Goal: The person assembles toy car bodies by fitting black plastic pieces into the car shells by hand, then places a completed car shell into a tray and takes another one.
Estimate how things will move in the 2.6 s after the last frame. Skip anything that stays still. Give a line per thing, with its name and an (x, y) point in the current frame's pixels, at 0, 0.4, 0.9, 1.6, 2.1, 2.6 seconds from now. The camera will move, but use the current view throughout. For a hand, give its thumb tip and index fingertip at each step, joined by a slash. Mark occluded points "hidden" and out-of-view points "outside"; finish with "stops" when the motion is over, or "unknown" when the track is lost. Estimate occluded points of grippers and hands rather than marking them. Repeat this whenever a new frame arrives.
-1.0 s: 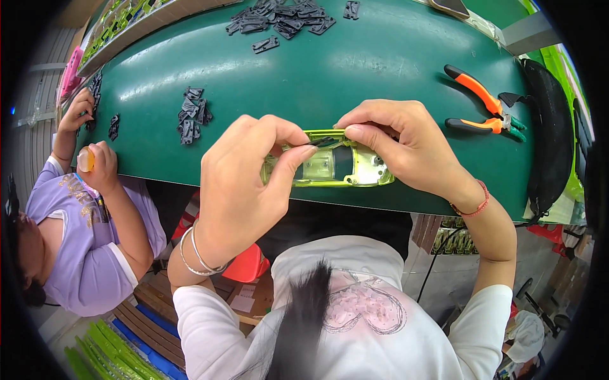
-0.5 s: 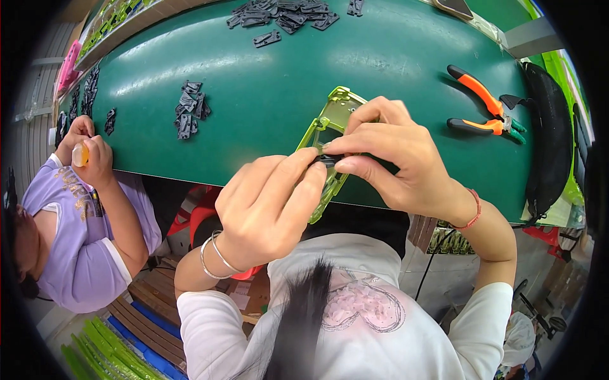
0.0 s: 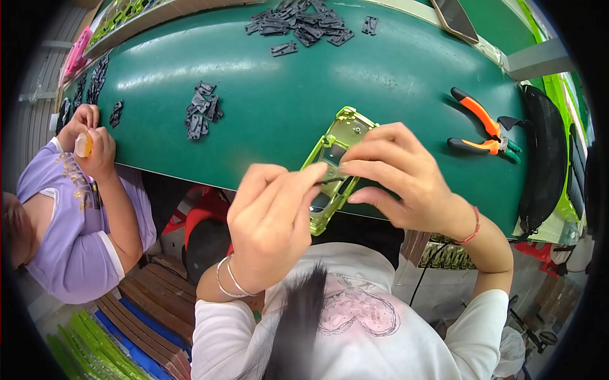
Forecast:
green toy car shell: (332, 168) (333, 175) (328, 177) (328, 189) (335, 194) (336, 197)
small black plastic piece: (331, 179) (337, 184) (327, 182) (336, 200) (340, 206) (343, 207)
left hand: (310, 190)/(317, 177) (307, 198)/(316, 183) (306, 192)/(308, 183) (312, 212)/(318, 199) (310, 229)/(321, 208) (318, 238)/(327, 205)
right hand: (355, 193)/(350, 166) (372, 196)/(368, 182) (369, 198)/(365, 186) (377, 214)/(372, 199) (382, 230)/(372, 210) (387, 237)/(375, 212)

